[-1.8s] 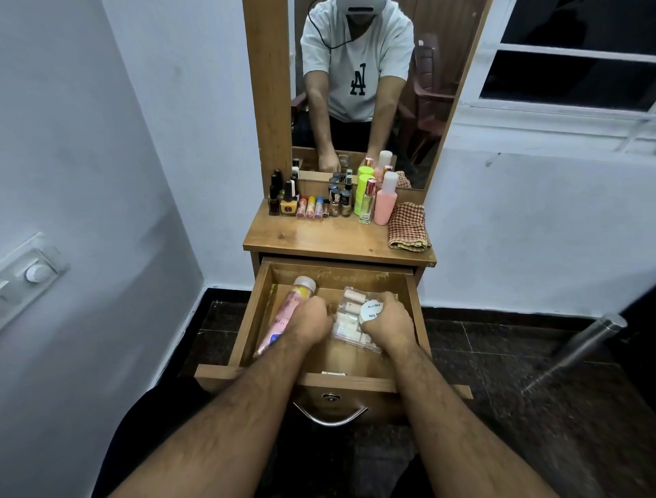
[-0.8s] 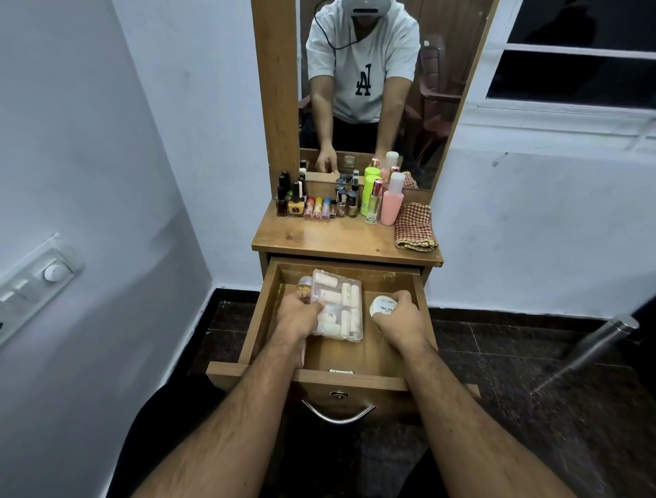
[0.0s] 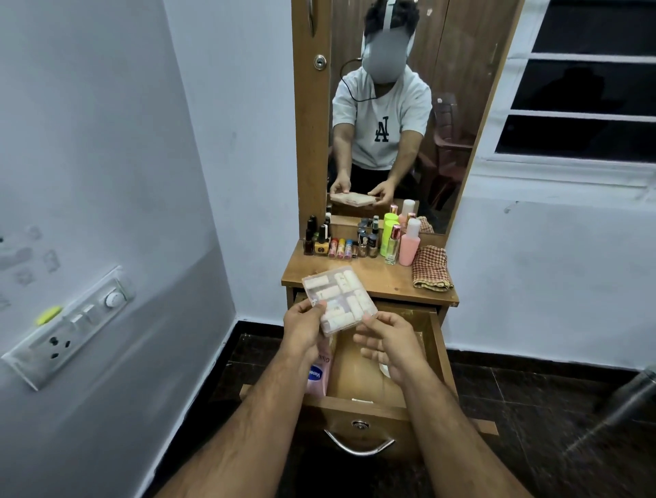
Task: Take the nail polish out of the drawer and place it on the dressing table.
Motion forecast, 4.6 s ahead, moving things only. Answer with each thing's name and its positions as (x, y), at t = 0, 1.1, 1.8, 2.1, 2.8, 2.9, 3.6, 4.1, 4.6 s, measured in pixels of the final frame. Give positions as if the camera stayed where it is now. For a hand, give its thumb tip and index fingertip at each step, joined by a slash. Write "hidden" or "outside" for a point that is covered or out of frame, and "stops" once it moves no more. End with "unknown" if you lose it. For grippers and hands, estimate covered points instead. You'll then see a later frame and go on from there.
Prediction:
clear plastic case of artificial nails: (339, 299) (311, 267) stops
round white jar: (385, 369) (385, 369) (385, 369) (385, 369) (390, 361) (389, 361) (380, 339) (335, 268) (315, 258)
left hand: (326, 305)/(322, 301) (291, 277)/(282, 279) (296, 282)/(287, 277) (361, 316)/(359, 310) (371, 357)/(371, 356) (373, 360)/(372, 358) (370, 340)/(367, 333) (324, 269)/(318, 264) (309, 256)/(299, 258)
right hand: (363, 316)/(365, 317) (336, 263)/(338, 268) (350, 263)/(350, 263) (387, 305)/(385, 310) (397, 365)/(404, 355) (396, 364)/(403, 356) (385, 345)/(389, 339) (345, 272)/(347, 269) (331, 260)/(328, 258)

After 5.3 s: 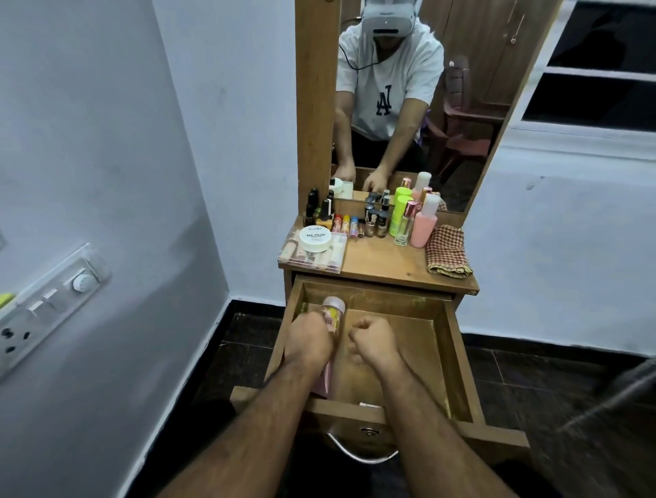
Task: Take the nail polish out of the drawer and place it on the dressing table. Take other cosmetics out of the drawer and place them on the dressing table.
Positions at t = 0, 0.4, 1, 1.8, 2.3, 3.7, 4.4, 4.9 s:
pink lotion tube: (327, 334) (333, 330) (382, 286) (378, 243) stops
red checkered cloth: (447, 251) (447, 251) (447, 251) (447, 251) (447, 251) (447, 251) (450, 245) (469, 268)
left hand: (332, 316)/(326, 330) (342, 346)/(329, 337) (375, 304)/(383, 263) (375, 267)/(370, 249) (378, 271)/(370, 255) (427, 325)/(421, 297) (458, 270)/(463, 251) (455, 256)/(454, 264)
right hand: (355, 338)/(345, 338) (358, 334)/(353, 339) (411, 271)/(413, 280) (416, 236)/(419, 251) (424, 252)/(424, 248) (460, 323)/(463, 315) (449, 255)/(470, 264) (482, 279)/(482, 272)

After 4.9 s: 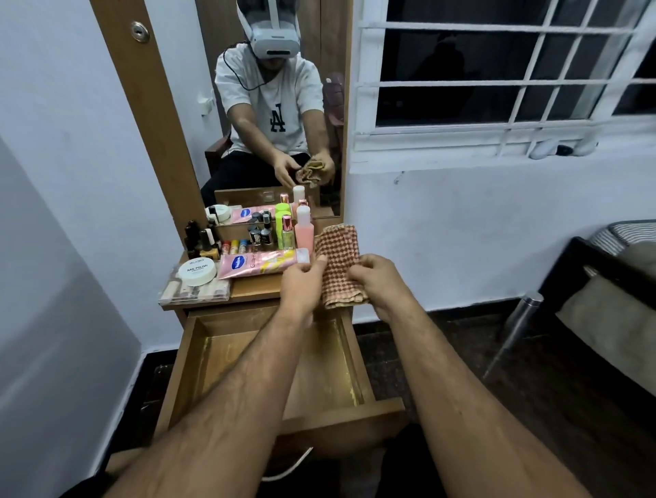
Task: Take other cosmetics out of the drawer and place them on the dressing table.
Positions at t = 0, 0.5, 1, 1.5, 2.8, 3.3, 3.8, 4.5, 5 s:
red checkered cloth: (340, 266) (271, 344) (262, 344) (223, 355) (202, 399) (212, 409) (222, 419) (201, 392) (196, 343)
left hand: (322, 259)/(326, 265) (264, 325)/(261, 328) (159, 345)/(167, 356) (138, 349)/(174, 359) (125, 356)/(177, 370) (130, 353)/(179, 368) (127, 352)/(181, 369) (110, 352)/(166, 368) (106, 362)/(148, 369)
right hand: (348, 273)/(346, 268) (264, 343)/(266, 336) (259, 340)/(265, 330) (214, 341)/(223, 342) (192, 394)/(201, 389) unknown

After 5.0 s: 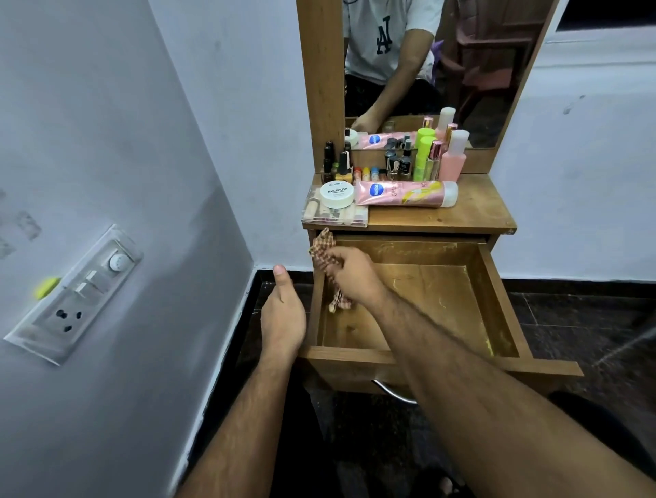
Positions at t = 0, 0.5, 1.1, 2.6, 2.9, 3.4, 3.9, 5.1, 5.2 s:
red checkered cloth: (329, 265) (333, 318) (380, 314) (368, 262) (414, 253) (398, 256) (434, 251) (424, 279) (421, 271)
left hand: (273, 265)/(295, 280) (281, 269)/(300, 277) (345, 290)/(325, 275) (339, 305)/(323, 275) (349, 302)/(327, 276) (351, 302)/(329, 278) stops
right hand: (329, 265)/(322, 252) (323, 318)/(307, 306) (387, 307)/(371, 304) (384, 259)/(379, 261) (424, 256)/(421, 243) (413, 257)/(403, 254) (444, 255)/(444, 251) (436, 271)/(438, 273) (432, 266)/(433, 262)

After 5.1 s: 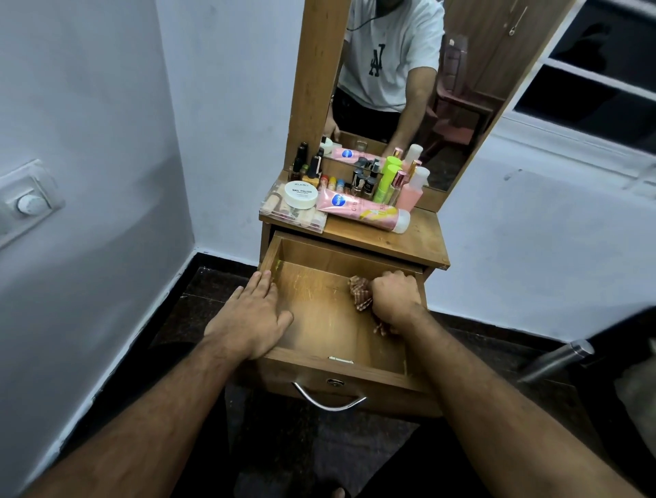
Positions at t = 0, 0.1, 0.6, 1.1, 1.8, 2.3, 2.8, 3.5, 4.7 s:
red checkered cloth: (363, 295) (362, 286) (430, 294) (429, 313) (385, 306) (393, 354) (416, 360) (404, 361) (401, 363)
right hand: (375, 289)/(377, 292) (373, 283)/(374, 281) (392, 294)/(397, 287) (395, 326)/(403, 315) (389, 303)/(397, 304) (403, 341)/(402, 336) (406, 338)/(406, 336) (424, 357)/(406, 358) (409, 348)/(400, 347)

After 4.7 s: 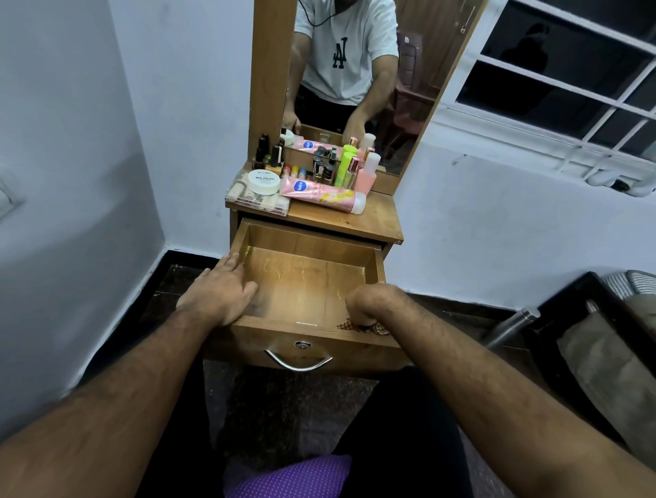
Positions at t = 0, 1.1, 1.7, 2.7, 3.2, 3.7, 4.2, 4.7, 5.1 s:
red checkered cloth: (363, 327) (329, 284) (314, 305) (328, 291) (274, 277) (289, 272) (255, 260) (271, 297) (255, 312)
right hand: (369, 312)/(362, 313) (338, 283)/(337, 278) (322, 323)/(322, 313) (335, 286)/(333, 285) (282, 287)/(274, 272) (301, 276)/(292, 263) (264, 267)/(260, 259) (263, 290)/(248, 280) (254, 304)/(253, 305)

